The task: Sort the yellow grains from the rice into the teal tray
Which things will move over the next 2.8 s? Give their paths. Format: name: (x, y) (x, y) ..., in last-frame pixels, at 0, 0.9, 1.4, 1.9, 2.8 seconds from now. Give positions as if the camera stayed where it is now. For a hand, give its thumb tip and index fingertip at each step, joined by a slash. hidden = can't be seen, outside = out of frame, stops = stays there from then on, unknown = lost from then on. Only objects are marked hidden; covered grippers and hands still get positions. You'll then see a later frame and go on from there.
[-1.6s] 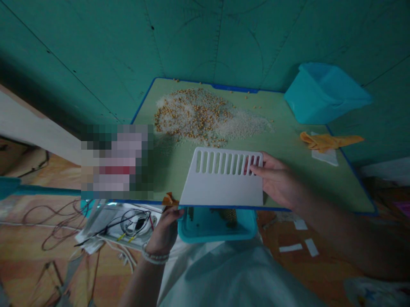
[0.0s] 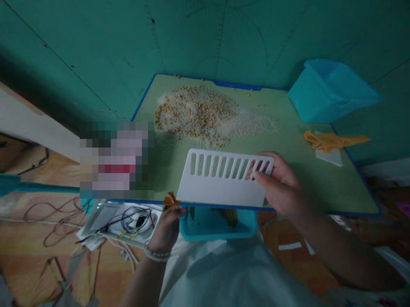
white slotted plastic scraper: (226, 178) (225, 170) (244, 149) (278, 119) (247, 120)
shallow teal tray: hidden (219, 221) (218, 222) (217, 223) (229, 223)
right hand: (254, 172)/(255, 160) (252, 173)/(255, 158) (266, 153)/(272, 142) (297, 119)/(306, 112) (273, 115)/(271, 112)

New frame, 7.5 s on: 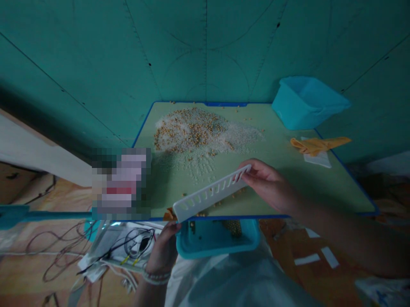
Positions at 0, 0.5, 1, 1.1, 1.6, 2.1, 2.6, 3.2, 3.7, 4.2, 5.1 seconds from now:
white slotted plastic scraper: (212, 193) (220, 205) (226, 216) (232, 214) (281, 131) (276, 141) (288, 175) (291, 195) (284, 188) (271, 175) (236, 175)
shallow teal tray: (218, 237) (231, 237) (245, 235) (250, 234) (249, 233) (259, 233) (271, 234) (270, 235) (267, 236) (247, 237) (213, 234)
left hand: (182, 224)/(187, 218) (191, 224)/(194, 219) (202, 222)/(203, 224) (207, 222)/(208, 222) (215, 217)/(214, 208) (225, 216)/(224, 211) (236, 217)/(235, 206) (235, 219)/(233, 210) (234, 219)/(234, 209) (214, 222)/(213, 215) (182, 225)/(182, 223)
right hand: (240, 176)/(238, 175) (249, 185)/(246, 184) (263, 202)/(259, 200) (270, 196)/(268, 194) (309, 129)/(312, 123) (307, 137)/(310, 131) (326, 168)/(326, 164) (338, 190)/(334, 184) (316, 181)/(310, 173) (305, 170)/(302, 161) (262, 162)/(261, 158)

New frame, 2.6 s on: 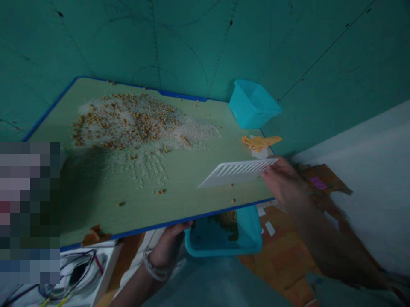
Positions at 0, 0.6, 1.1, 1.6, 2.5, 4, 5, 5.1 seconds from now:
white slotted plastic scraper: (237, 173) (239, 192) (234, 186) (222, 174) (188, 177) (157, 193) (141, 247) (137, 232)
shallow teal tray: (224, 232) (223, 233) (220, 235) (201, 241) (161, 250) (144, 253) stops
left hand: (190, 222)/(190, 210) (189, 224)/(188, 215) (188, 225)/(188, 214) (164, 234)/(163, 226) (115, 250)/(117, 246) (96, 258)/(95, 256) unknown
right hand: (264, 165)/(264, 162) (271, 183)/(269, 178) (258, 177)/(254, 170) (249, 168)/(247, 159) (213, 162)/(212, 158) (185, 174)/(185, 170) (179, 263)/(163, 271) (171, 250)/(156, 256)

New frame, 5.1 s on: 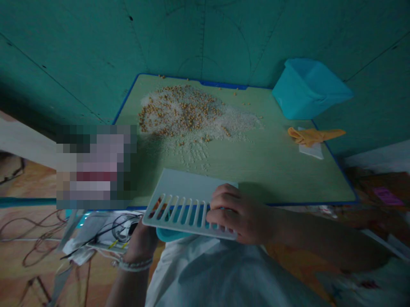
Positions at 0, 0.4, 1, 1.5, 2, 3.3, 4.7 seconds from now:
white slotted plastic scraper: (191, 203) (207, 178) (260, 114) (259, 125) (250, 129) (230, 132) (224, 172)
shallow teal tray: (191, 223) (197, 222) (200, 220) stops
left hand: (164, 211)/(160, 203) (167, 212)/(169, 210) (169, 210)/(170, 200) (170, 209)/(170, 198) (170, 210)/(171, 202) (171, 210)/(171, 201) (170, 210)/(173, 198)
right hand: (218, 224)/(208, 225) (230, 195)/(220, 196) (273, 125)/(279, 121) (270, 131)/(276, 125) (261, 133)/(265, 127) (245, 132)/(248, 125) (241, 171)/(241, 165)

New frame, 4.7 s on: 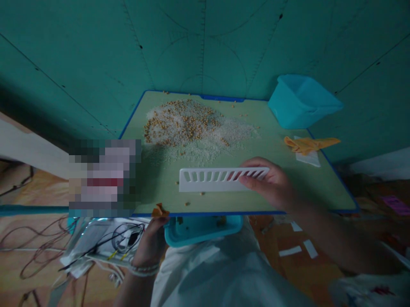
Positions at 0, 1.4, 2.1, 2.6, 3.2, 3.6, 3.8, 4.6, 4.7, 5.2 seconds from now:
white slotted plastic scraper: (222, 180) (222, 149) (215, 153) (209, 169) (209, 193) (221, 217) (225, 199) (236, 157) (249, 139) (257, 136)
left hand: (171, 218)/(174, 206) (170, 219)/(172, 213) (171, 219)/(173, 215) (171, 218)/(173, 214) (170, 218)/(173, 213) (172, 219)/(173, 217) (171, 218)/(174, 211) stops
right hand: (237, 179)/(237, 173) (237, 154)/(239, 147) (230, 156)/(230, 150) (226, 171)/(223, 165) (229, 194)/(222, 191) (246, 219)/(237, 216) (246, 204)/(241, 199) (251, 172)/(246, 167) (260, 156)/(257, 150) (267, 147)/(264, 142)

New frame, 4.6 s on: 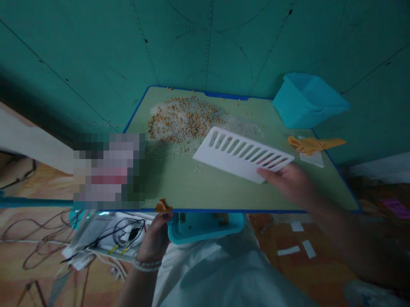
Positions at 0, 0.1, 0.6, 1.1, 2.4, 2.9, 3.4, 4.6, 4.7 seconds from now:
white slotted plastic scraper: (240, 155) (253, 137) (261, 135) (256, 138) (248, 153) (245, 162) (236, 173) (227, 203) (227, 210)
left hand: (175, 214)/(177, 210) (174, 214)/(178, 210) (175, 213)/(177, 209) (175, 213)/(177, 212) (177, 213)/(179, 209) (178, 214)/(180, 203) (178, 213)/(181, 202) (177, 216)/(180, 216) (176, 215)/(177, 215)
right hand: (255, 170)/(250, 165) (265, 154)/(261, 148) (271, 146)/(268, 141) (266, 150)/(264, 145) (261, 164)/(257, 161) (260, 171)/(255, 168) (253, 181)/(247, 181) (248, 209)/(237, 208) (249, 213)/(239, 216)

